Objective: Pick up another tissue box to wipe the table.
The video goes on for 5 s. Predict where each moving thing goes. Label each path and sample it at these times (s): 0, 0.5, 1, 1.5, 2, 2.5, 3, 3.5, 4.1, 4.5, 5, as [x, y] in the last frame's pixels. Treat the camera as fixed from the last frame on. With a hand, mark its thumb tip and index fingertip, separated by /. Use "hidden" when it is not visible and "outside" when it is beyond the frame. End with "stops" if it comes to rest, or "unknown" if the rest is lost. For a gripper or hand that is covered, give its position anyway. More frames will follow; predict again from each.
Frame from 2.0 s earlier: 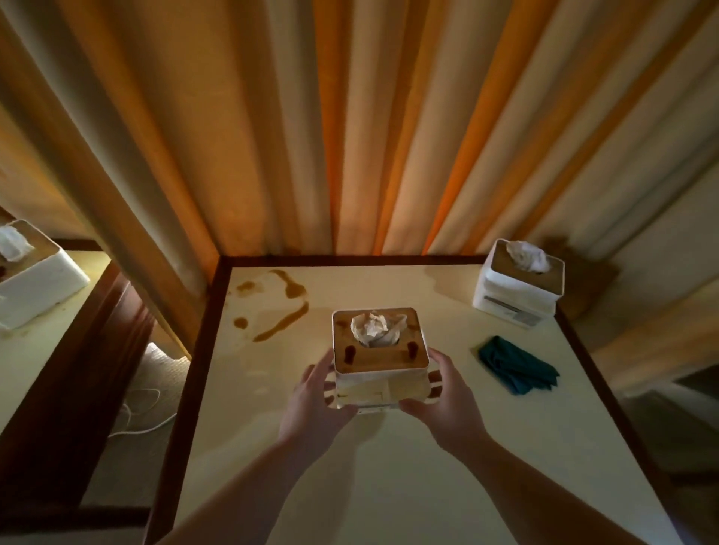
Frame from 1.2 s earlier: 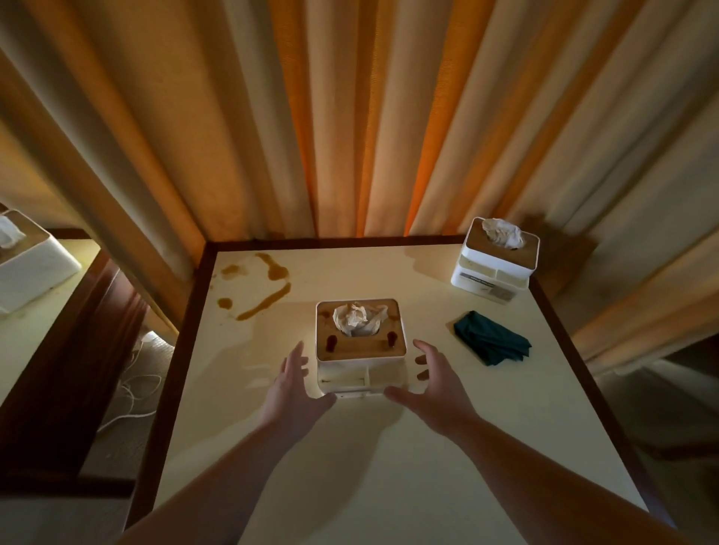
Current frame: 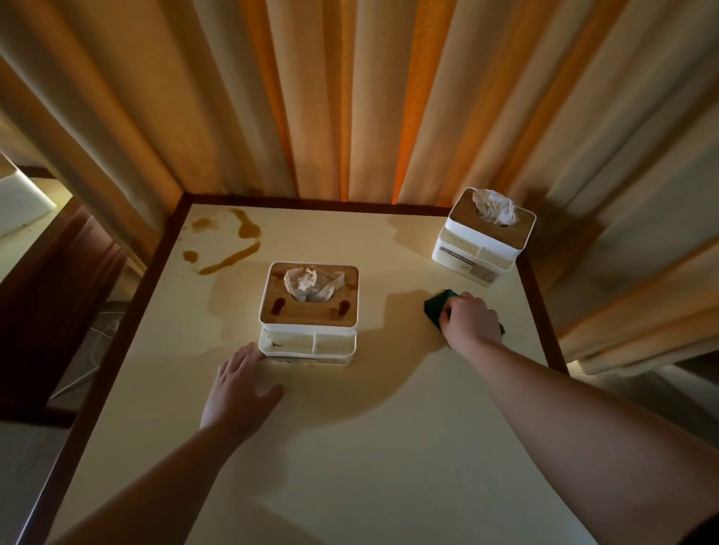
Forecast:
dark green cloth: [445, 309] [442, 318] [432, 309] [435, 312] [425, 340] [424, 335] [385, 287] [343, 275] [336, 270] [334, 303] [338, 283]
left hand: [281, 389]/[264, 351] [282, 388]/[262, 350] [281, 385]/[264, 349] [281, 386]/[262, 349] [250, 333]/[244, 313] [300, 295]/[303, 269] [313, 282]/[326, 272] [301, 272]/[308, 273] [300, 277]/[311, 276] [305, 275]/[310, 270] [305, 273]/[308, 272]
right hand: [445, 308]/[448, 311] [449, 287]/[452, 292] [427, 310]/[429, 299] [422, 323]/[438, 298] [412, 353]/[427, 326] [424, 350]/[433, 328] [390, 299]/[392, 274] [345, 288]/[343, 264] [334, 280]/[339, 259] [329, 324]/[337, 294] [331, 298]/[339, 272]

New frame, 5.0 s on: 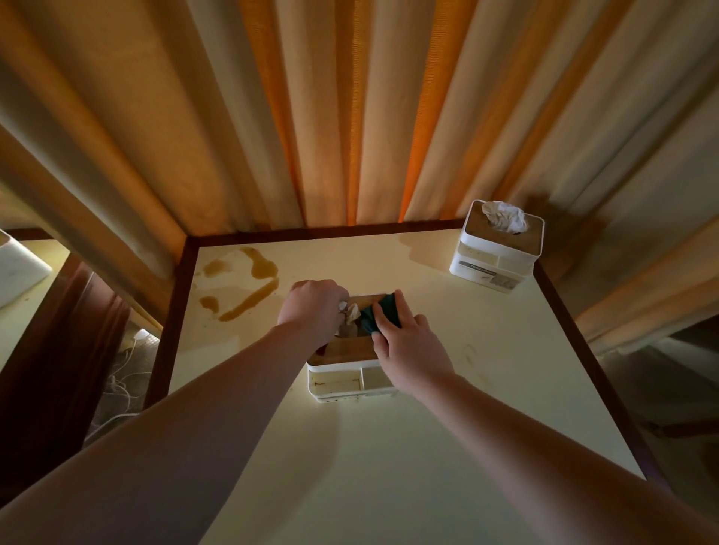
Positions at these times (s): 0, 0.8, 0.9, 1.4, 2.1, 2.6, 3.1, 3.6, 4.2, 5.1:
white tissue box with wooden lid: [352, 345] [352, 345] [352, 345] [351, 346] [354, 345] [355, 344] [375, 351] stops
dark green cloth: [380, 315] [381, 331] [384, 337] [378, 311] [381, 303] [420, 334] [422, 322] [399, 316] [401, 326] [399, 313]
left hand: [342, 308]/[343, 306] [342, 305]/[343, 299] [342, 306]/[343, 301] [338, 304]/[342, 298] [343, 307]/[346, 300] [366, 317]/[384, 287] [371, 318]/[361, 288] [367, 312]/[362, 293] stops
right hand: [375, 330]/[374, 301] [378, 348]/[374, 319] [381, 356]/[377, 325] [374, 324]/[372, 295] [379, 313]/[377, 290] [420, 336]/[419, 314] [423, 323]/[421, 303] [396, 323]/[394, 301] [398, 333]/[400, 307] [396, 320]/[399, 293]

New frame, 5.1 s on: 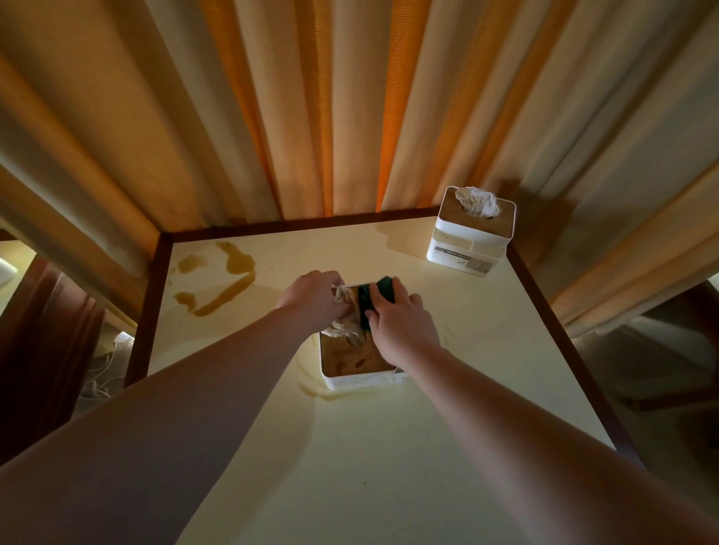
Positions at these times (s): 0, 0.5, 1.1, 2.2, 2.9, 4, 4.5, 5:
dark green cloth: [374, 299] [388, 352] [373, 300] [383, 327] [397, 358] [410, 334] [392, 301] [395, 316]
left hand: [348, 302]/[341, 284] [352, 304]/[341, 283] [340, 300]/[341, 282] [352, 302]/[339, 282] [373, 302]/[373, 292] [380, 354]/[363, 282] [377, 366]/[368, 297] [378, 366]/[367, 292]
right hand: [371, 305]/[374, 279] [388, 357]/[384, 333] [375, 303]/[373, 281] [383, 326]/[383, 304] [399, 356]/[396, 330] [414, 330]/[410, 311] [391, 305]/[390, 282] [393, 320]/[393, 294]

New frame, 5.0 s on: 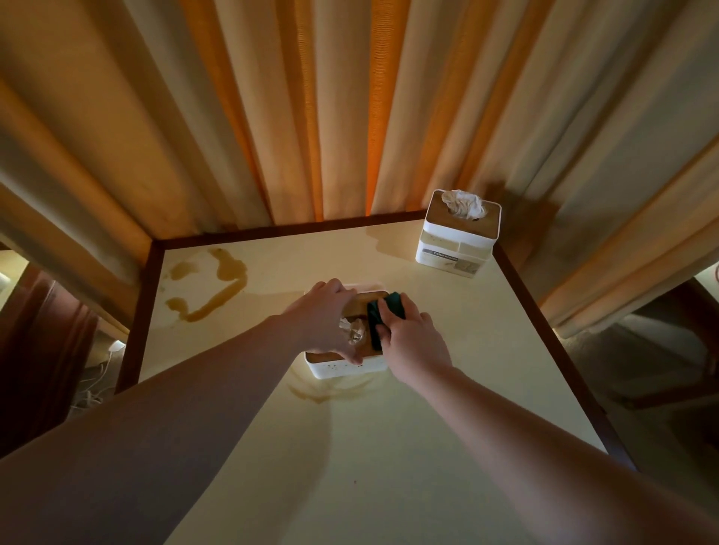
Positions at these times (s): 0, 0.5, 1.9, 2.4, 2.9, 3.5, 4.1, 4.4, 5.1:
dark green cloth: [383, 317] [388, 343] [384, 322] [379, 304] [387, 339] [391, 313] [403, 316] [390, 304] [380, 338]
left hand: [366, 366]/[356, 294] [365, 365]/[356, 297] [365, 365]/[355, 293] [365, 365]/[356, 294] [364, 364]/[355, 293] [355, 337]/[355, 303] [352, 302]/[335, 294] [338, 314]/[322, 311] [341, 318]/[329, 326]
right hand: [381, 321]/[381, 296] [386, 349]/[384, 322] [381, 330]/[383, 300] [375, 307]/[379, 279] [384, 340]/[382, 314] [389, 309]/[387, 290] [403, 313]/[405, 293] [389, 298]/[390, 278] [364, 353]/[372, 322]

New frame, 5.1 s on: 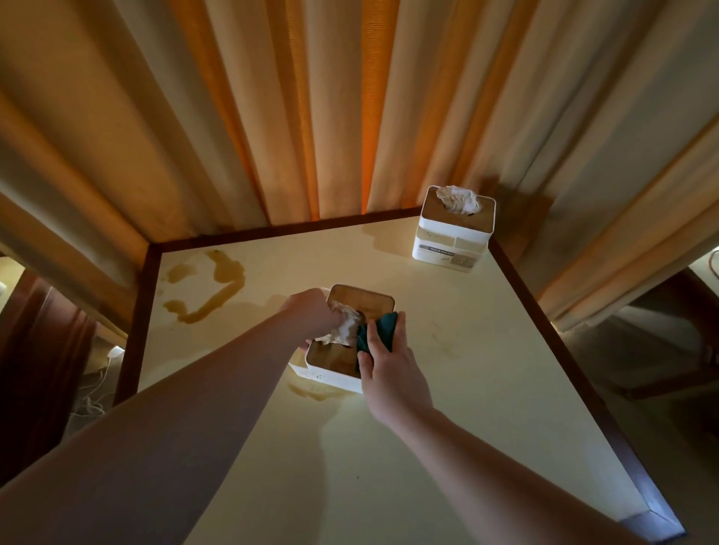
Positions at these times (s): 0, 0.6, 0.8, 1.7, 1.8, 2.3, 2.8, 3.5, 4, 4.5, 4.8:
dark green cloth: [379, 334] [377, 343] [379, 333] [384, 305] [382, 301] [379, 332] [381, 322] [405, 307] [395, 330] [388, 334] [391, 342]
left hand: [339, 315]/[327, 323] [339, 313]/[329, 323] [338, 313]/[331, 319] [345, 311]/[327, 289] [345, 310]/[327, 288] [346, 311]/[325, 289] [344, 311]/[325, 289] [336, 287]/[314, 284] [361, 384]/[369, 282] [367, 387]/[371, 283] [368, 388]/[373, 283]
right hand: [363, 349]/[371, 318] [361, 357]/[370, 324] [363, 345]/[375, 314] [367, 315]/[381, 289] [367, 311]/[379, 285] [362, 346]/[374, 314] [366, 335]/[376, 303] [404, 300]/[413, 282] [390, 319]/[382, 306] [388, 331]/[381, 314] [400, 341]/[401, 316]

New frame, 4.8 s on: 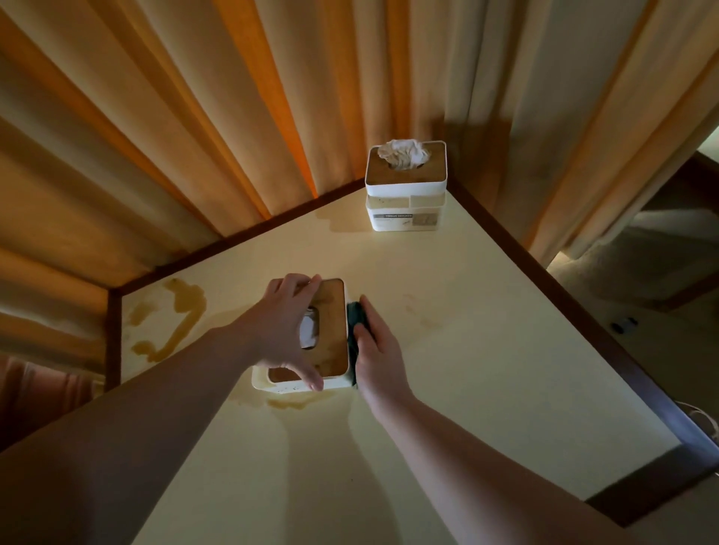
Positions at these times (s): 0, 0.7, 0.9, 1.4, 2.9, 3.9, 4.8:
white tissue box with wooden lid: [308, 336] [310, 335] [310, 336] [309, 336] [309, 337] [303, 347] [299, 350]
dark green cloth: [355, 330] [356, 350] [351, 299] [358, 358] [354, 321] [364, 350] [343, 352]
left hand: [328, 391]/[320, 273] [330, 391]/[320, 272] [329, 391]/[321, 272] [332, 388]/[323, 273] [335, 385]/[317, 273] [308, 378]/[340, 292] [318, 382]/[328, 284]
right hand: [362, 327]/[361, 300] [361, 343]/[348, 320] [353, 299]/[340, 280] [361, 345]/[345, 328] [356, 323]/[335, 325] [379, 325]/[370, 309] [347, 340]/[352, 317]

